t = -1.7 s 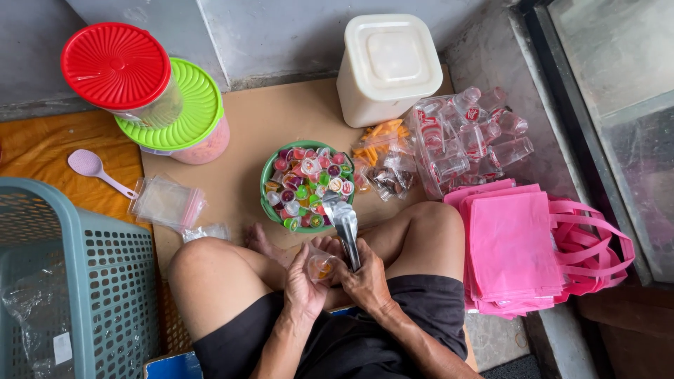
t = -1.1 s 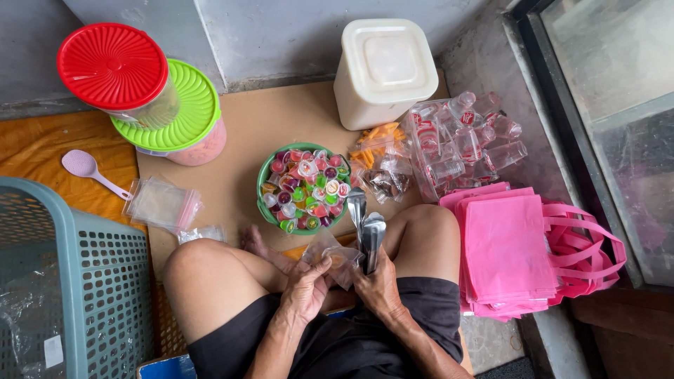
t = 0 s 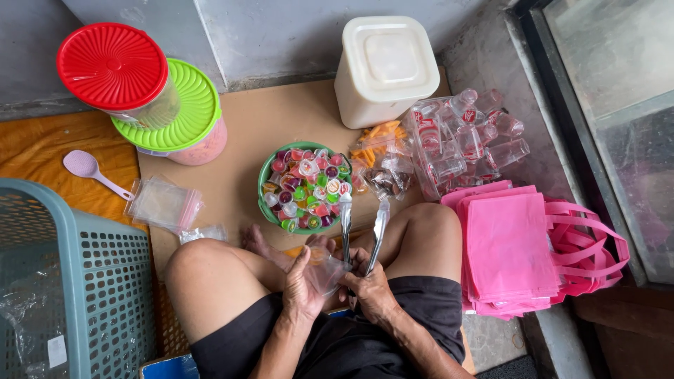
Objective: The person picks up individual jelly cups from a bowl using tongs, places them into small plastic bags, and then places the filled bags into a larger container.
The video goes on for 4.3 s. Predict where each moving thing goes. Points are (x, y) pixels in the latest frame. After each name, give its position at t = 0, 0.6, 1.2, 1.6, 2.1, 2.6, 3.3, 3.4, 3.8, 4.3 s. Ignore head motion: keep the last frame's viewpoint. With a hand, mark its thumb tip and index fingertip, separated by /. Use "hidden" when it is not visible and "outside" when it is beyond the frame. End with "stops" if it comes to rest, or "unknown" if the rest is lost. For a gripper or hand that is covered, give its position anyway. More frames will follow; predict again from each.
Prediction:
metal tongs: (362, 240) (334, 249) (320, 240) (336, 247) (324, 272) (345, 253) (340, 214) (335, 210) stops
small clear zip bag: (324, 271) (277, 259) (272, 255) (274, 254) (288, 259) stops
green jelly cup: (290, 224) (290, 224) (293, 224) (306, 225) (293, 257) stops
left hand: (307, 249)/(315, 235) (245, 244)/(257, 225) (237, 238)/(251, 226) (240, 237)/(255, 227) (258, 233)/(259, 220) (262, 230)/(271, 230) (265, 231)/(283, 237) stops
right hand: (332, 274)/(337, 261) (335, 268)/(354, 236) (322, 259)/(334, 241) (344, 267)/(356, 246) (333, 291)/(344, 266) (350, 275)/(367, 244) (353, 231)/(351, 207) (352, 226)/(350, 203) (342, 226)/(343, 199) (348, 224)/(345, 200)

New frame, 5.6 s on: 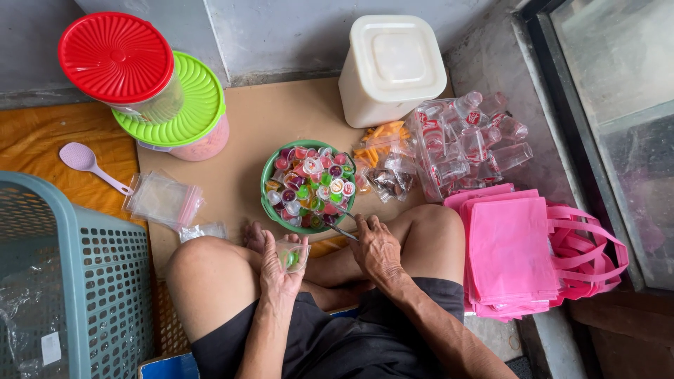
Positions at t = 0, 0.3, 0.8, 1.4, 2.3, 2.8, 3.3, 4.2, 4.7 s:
metal tongs: (341, 225) (339, 219) (342, 224) (397, 212) (387, 209) (359, 251) (345, 247) (363, 212) (373, 207)
green jelly cup: hidden hidden hidden (370, 219) (375, 212) (325, 252) (300, 259) stops
right hand: (349, 241)/(357, 216) (344, 235)/(352, 215) (349, 241)/(353, 227) (409, 223)/(415, 214) (391, 220)/(401, 206) (375, 262)/(382, 246) (359, 273)/(366, 234) (344, 230)/(372, 215) (350, 208)/(373, 223)

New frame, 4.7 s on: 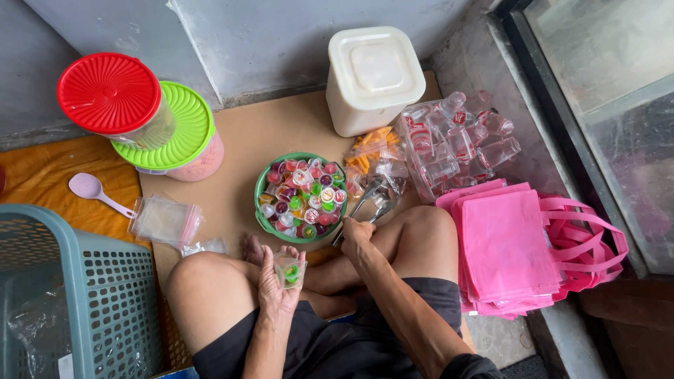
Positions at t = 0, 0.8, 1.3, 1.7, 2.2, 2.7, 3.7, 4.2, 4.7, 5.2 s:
metal tongs: (362, 212) (333, 239) stops
small clear zip bag: (290, 271) (287, 270) (303, 271) (318, 254) (331, 273) (334, 276) stops
orange jelly cup: hidden hidden hidden (303, 251) (317, 274) hidden hidden hidden hidden hidden
green jelly cup: (291, 277) (288, 275) (306, 279) (314, 264) (334, 287) (339, 285) hidden hidden hidden hidden
green jelly cup: (292, 271) (289, 270) (305, 272) (324, 252) (332, 273) (340, 280) hidden hidden hidden hidden
left hand: (265, 245)/(280, 249) (264, 246)/(254, 235) (279, 250)/(292, 245) (306, 263)/(303, 244) (321, 283)/(328, 263) (331, 269)/(336, 264) (334, 274)/(328, 261) (333, 273)/(326, 257) (326, 267)/(319, 250) (334, 276)/(323, 265)
right hand: (342, 215)/(367, 228) (313, 249)/(314, 267) (320, 271)/(321, 261) (342, 260)/(354, 253) (349, 266)/(350, 270) (345, 268)/(349, 263) (344, 267)/(350, 258) (344, 270)/(352, 262) (351, 258)/(360, 254) (346, 271)/(349, 267)

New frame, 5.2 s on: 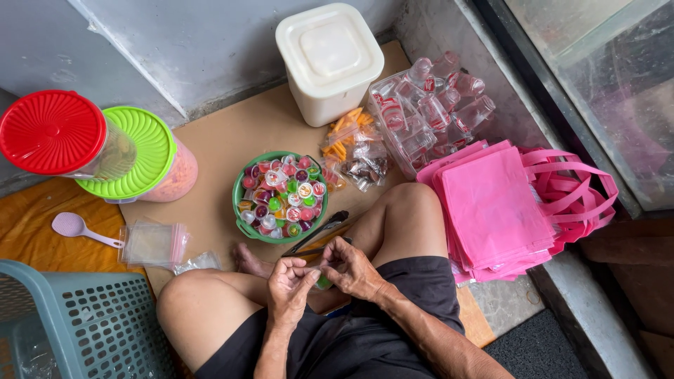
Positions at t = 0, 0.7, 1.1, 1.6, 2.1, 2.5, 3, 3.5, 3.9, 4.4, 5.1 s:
small clear zip bag: (321, 276) (318, 277) (324, 280) (320, 272) (319, 268) (315, 271) (316, 265) (359, 188) stops
left hand: (317, 273)/(305, 264) (303, 265)/(290, 266) (312, 267)/(299, 265) (307, 267)/(294, 262) (301, 261)/(288, 258) (308, 266)/(295, 261) (303, 265)/(297, 259) (234, 272)/(229, 264) (146, 286)/(142, 278) (175, 303)/(181, 303) (181, 316)/(186, 312)
right hand: (324, 268)/(327, 262) (331, 258)/(344, 247) (318, 269)/(322, 256) (321, 262)/(323, 254) (324, 253)/(328, 260) (318, 260)/(317, 264) (322, 256)/(323, 258) (362, 172)/(363, 174) (353, 169)/(366, 164) (356, 224)/(358, 206) (351, 226)/(355, 207)

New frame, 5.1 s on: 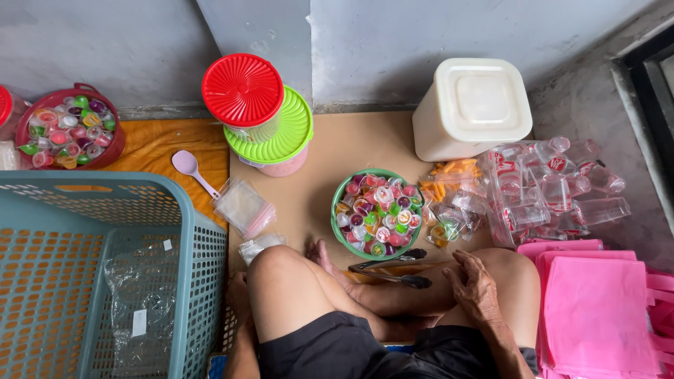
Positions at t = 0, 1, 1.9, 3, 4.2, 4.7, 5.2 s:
metal tongs: (391, 270) (395, 276) (457, 286) stops
small clear zip bag: hidden (246, 255) (381, 289) (352, 285) (358, 282) (354, 279) (355, 277)
red jelly cup: hidden hidden hidden hidden (383, 290) (367, 278) (367, 277)
left hand: (249, 284)/(253, 282) (254, 274)/(242, 280) (378, 290)/(371, 299) (355, 265)/(356, 266) (359, 264)/(359, 264) (365, 268)/(362, 257) (365, 266)/(361, 257)
right hand: (446, 272)/(455, 254) (423, 279)/(420, 268) (398, 299)/(402, 306) (406, 245)/(399, 236) (379, 299)/(391, 292) (402, 261)/(400, 258) (404, 248)/(412, 242)

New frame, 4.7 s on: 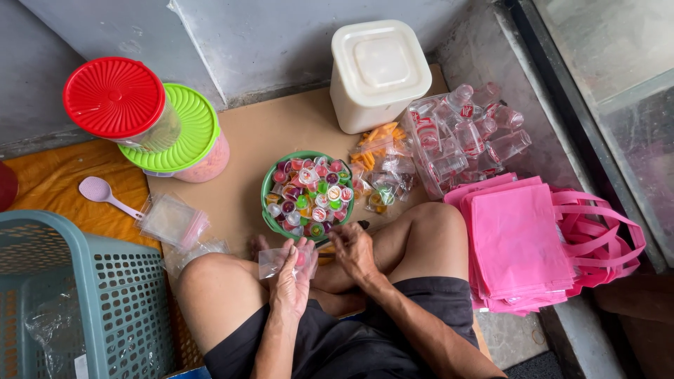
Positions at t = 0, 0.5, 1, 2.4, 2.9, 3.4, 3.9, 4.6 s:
small clear zip bag: (286, 263) (287, 261) (286, 262) (296, 259) (298, 260) (304, 260) (307, 262) (302, 261)
left hand: (293, 250)/(292, 240) (292, 248)/(292, 240) (288, 247)/(293, 241) (278, 251)/(294, 226) (272, 252)/(289, 226) (291, 256)/(294, 229) (301, 253)/(293, 232) (289, 251)/(285, 235)
right hand: (331, 234)/(330, 232) (337, 221)/(344, 214) (336, 220)/(340, 213) (312, 265)/(314, 258) (317, 275)/(302, 258) (319, 276)/(305, 264) (318, 280)/(301, 258) (310, 187)/(316, 178)

